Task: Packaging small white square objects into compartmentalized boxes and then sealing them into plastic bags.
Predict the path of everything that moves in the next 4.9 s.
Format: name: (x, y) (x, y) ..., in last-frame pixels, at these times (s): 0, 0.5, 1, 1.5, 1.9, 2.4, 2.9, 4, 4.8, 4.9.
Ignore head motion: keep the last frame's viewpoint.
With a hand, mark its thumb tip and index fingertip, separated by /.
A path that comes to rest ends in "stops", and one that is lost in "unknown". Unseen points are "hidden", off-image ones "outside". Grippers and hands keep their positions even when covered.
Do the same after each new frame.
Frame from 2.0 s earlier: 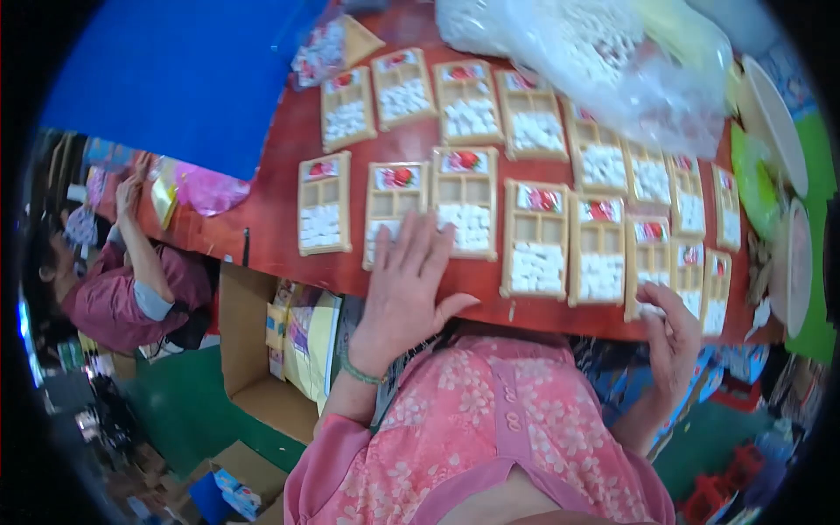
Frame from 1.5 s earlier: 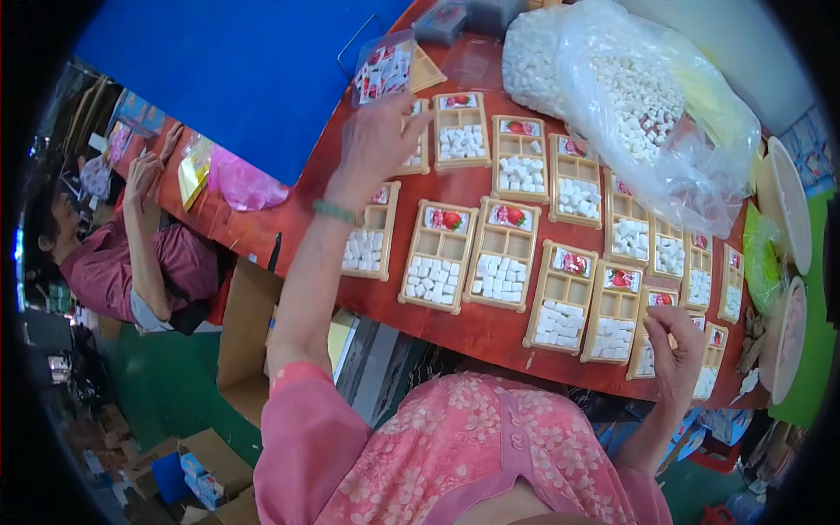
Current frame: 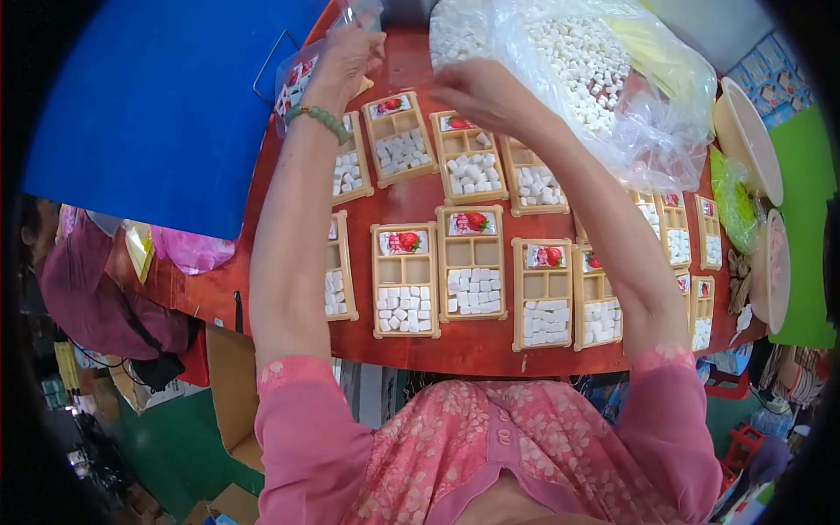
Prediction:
clear plastic lid: (357, 18) (254, 127) (224, 186) (230, 189) (242, 203) (259, 190) (269, 201) (278, 235) (278, 326) (279, 328)
clear plastic lid: hidden hidden hidden (396, 78) (347, 165) (353, 149) (348, 162) hidden hidden hidden
left hand: (387, 34)/(376, 21) (273, 107)/(284, 95) (258, 178)/(273, 169) (255, 186)/(270, 173) (249, 176)/(263, 172) (246, 170)/(270, 165) (249, 170)/(277, 164) (262, 183)/(277, 174) (297, 280)/(285, 260) (304, 285)/(289, 268)
right hand: (430, 96)/(437, 85) (372, 77)/(405, 66) (401, 49)/(421, 33) (393, 48)/(395, 53) (356, 124)/(360, 125) (342, 114)/(360, 105) (341, 119)/(358, 104) (328, 172)/(323, 141) (312, 198)/(323, 193) (318, 208)/(332, 199)

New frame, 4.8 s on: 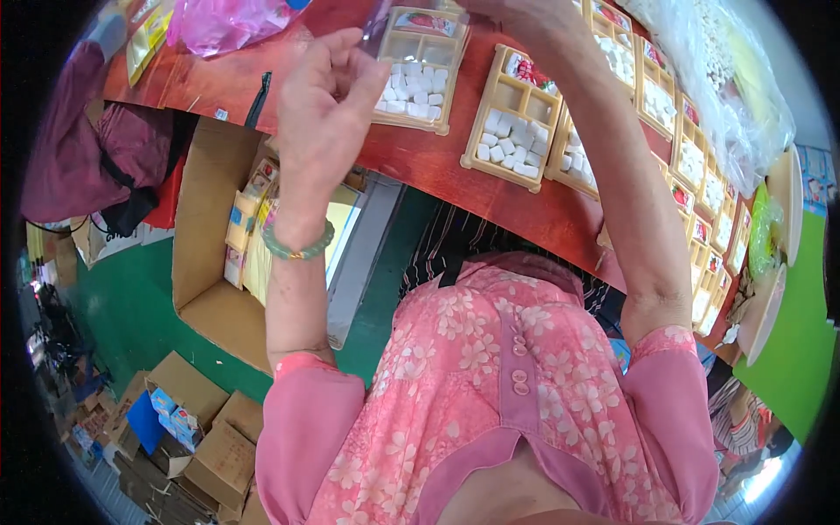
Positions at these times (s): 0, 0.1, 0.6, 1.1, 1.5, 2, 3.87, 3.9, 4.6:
beige compartment tray of white squares: (417, 68) (417, 68) (400, 66) (393, 53) (386, 60) (395, 45) stops
clear plastic lid: (412, 55) (409, 62) (400, 64) (393, 52) (384, 57) (401, 38) (398, 45) stops
left hand: (380, 65)/(366, 43) (381, 77)/(364, 55) (368, 72)/(357, 58) (347, 57)/(341, 45) (356, 59)/(344, 44) (396, 87)/(365, 34) outside outside outside
right hand: outside outside/(460, 1) (444, 10)/(453, 13) (433, 5)/(456, 17) (429, 10)/(452, 16) (433, 41)/(441, 42) outside outside outside

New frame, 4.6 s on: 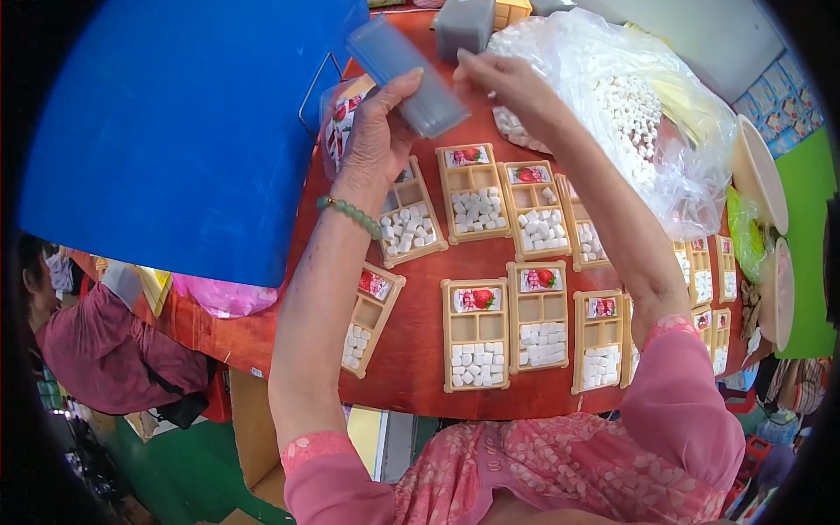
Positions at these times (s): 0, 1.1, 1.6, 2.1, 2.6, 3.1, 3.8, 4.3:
stack of clear plastic lids: (407, 76) (489, 72) (515, 77) (535, 38) (722, 281) (697, 409) (726, 446) (750, 399)
short stack of clear plastic lids: hidden (446, 67) (414, 58) (417, 60) (420, 62) stops
left hand: (413, 72)/(414, 68) (445, 37)/(452, 40) (427, 27)/(425, 37) (510, 21)/(524, 33) (672, 321)/(683, 270) (664, 439)/(676, 403) (688, 476)/(717, 429) (709, 420)/(748, 345)
right hand: (457, 70)/(456, 88) (506, 67)/(503, 73) (532, 74)/(532, 86) (515, 71)/(516, 74) (723, 359)/(763, 238) (732, 401)/(733, 394) (761, 450)/(749, 417) (754, 430)/(761, 403)

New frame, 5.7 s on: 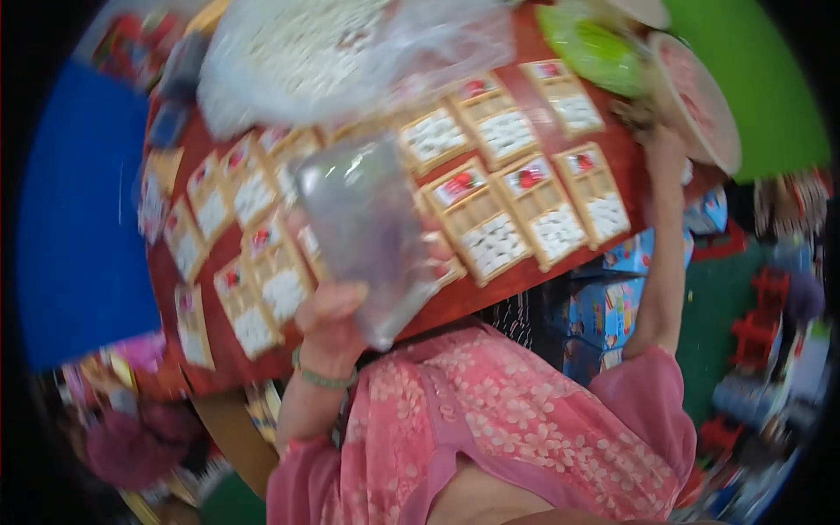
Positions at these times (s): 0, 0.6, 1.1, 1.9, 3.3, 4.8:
stack of clear plastic lids: (367, 236) (381, 302) (333, 348) (305, 351) (273, 344) (213, 362)
clear plastic lid: hidden hidden hidden hidden (275, 327) (255, 298)
left hand: (346, 287)/(404, 198) (384, 330)/(401, 260) (381, 402)/(316, 291) (339, 402)/(305, 312) (313, 381)/(276, 315) (242, 379)/(217, 340)
right hand: (645, 132)/(651, 137) (547, 192)/(537, 186) (355, 375)/(347, 367) (342, 380)/(315, 361) (279, 340)/(289, 336) (257, 287)/(251, 249)

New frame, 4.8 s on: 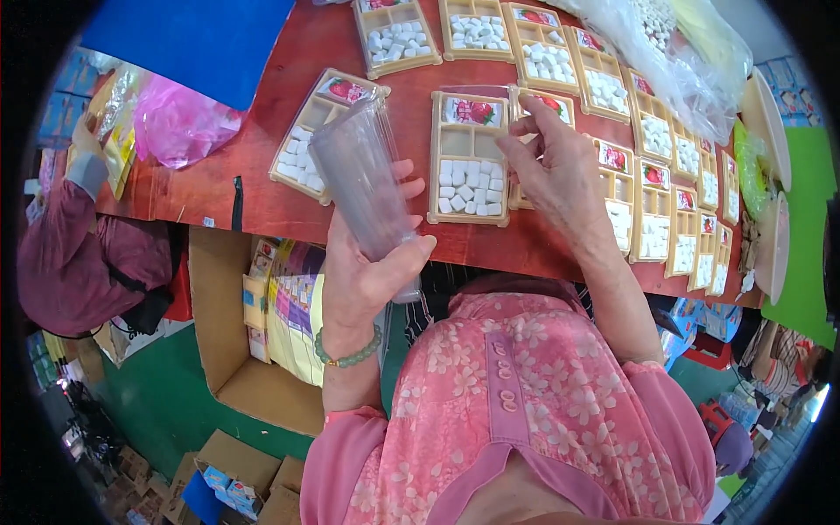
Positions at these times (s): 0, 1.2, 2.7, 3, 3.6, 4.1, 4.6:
beige compartment tray of white squares: (470, 157) (453, 155) (415, 160) stops
beige compartment tray of white squares: (541, 138) (541, 138) (541, 138) (541, 138) (541, 138) (545, 158) (529, 166)
stack of clear plastic lids: (367, 194) (313, 213) (497, 188) (524, 169) (531, 151) (520, 161) (474, 187)
clear plastic lid: (472, 152) (453, 155) (415, 160) stops
clear plastic lid: hidden hidden (558, 177) (548, 154) (546, 152) (538, 160) (524, 166)
left hand: (425, 243)/(394, 167) (371, 255)/(325, 165) (558, 249)/(514, 173) (571, 230)/(513, 135) (566, 214)/(518, 119) (558, 225)/(530, 142) (529, 250)/(481, 159)
right hand: (504, 143)/(517, 103) (420, 184)/(437, 121) (599, 171)/(593, 131) (590, 145)/(594, 112) (579, 141)/(584, 129) (571, 157)/(579, 154) (549, 167)/(561, 144)

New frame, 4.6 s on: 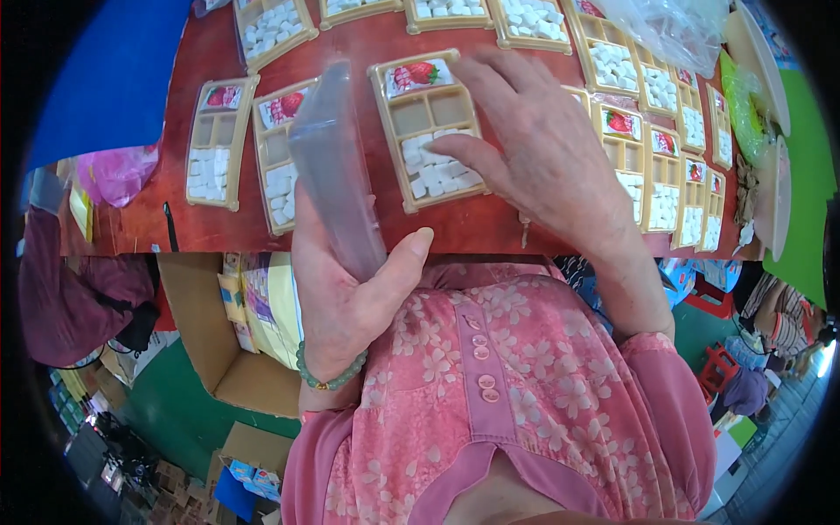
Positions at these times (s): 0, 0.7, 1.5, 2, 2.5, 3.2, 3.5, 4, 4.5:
beige compartment tray of white squares: (429, 129) (389, 126) (400, 118) stops
stack of clear plastic lids: (337, 177) (255, 244) (351, 251) (432, 247) (458, 240) (476, 222) (520, 222) (501, 225) (475, 215)
clear plastic lid: (429, 129) (389, 125) (400, 118) stops
clear plastic lid: hidden hidden hidden hidden hidden (539, 211) (564, 215) (544, 219) (558, 183)
left hand: (419, 238)/(348, 141) (181, 316)/(248, 177) (349, 292)/(360, 188) (465, 303)/(459, 195) (503, 292)/(465, 187) (523, 276)/(482, 184) (559, 290)/(495, 171) (543, 304)/(508, 174) (529, 266)/(500, 180)
right hand: (454, 125)/(468, 94) (352, 145)/(383, 55) (421, 218)/(413, 188) (481, 305)/(467, 298) (515, 295)/(505, 292) (560, 270)/(554, 253) (574, 253)/(568, 252) (547, 283)/(557, 277) (583, 191)/(601, 152)

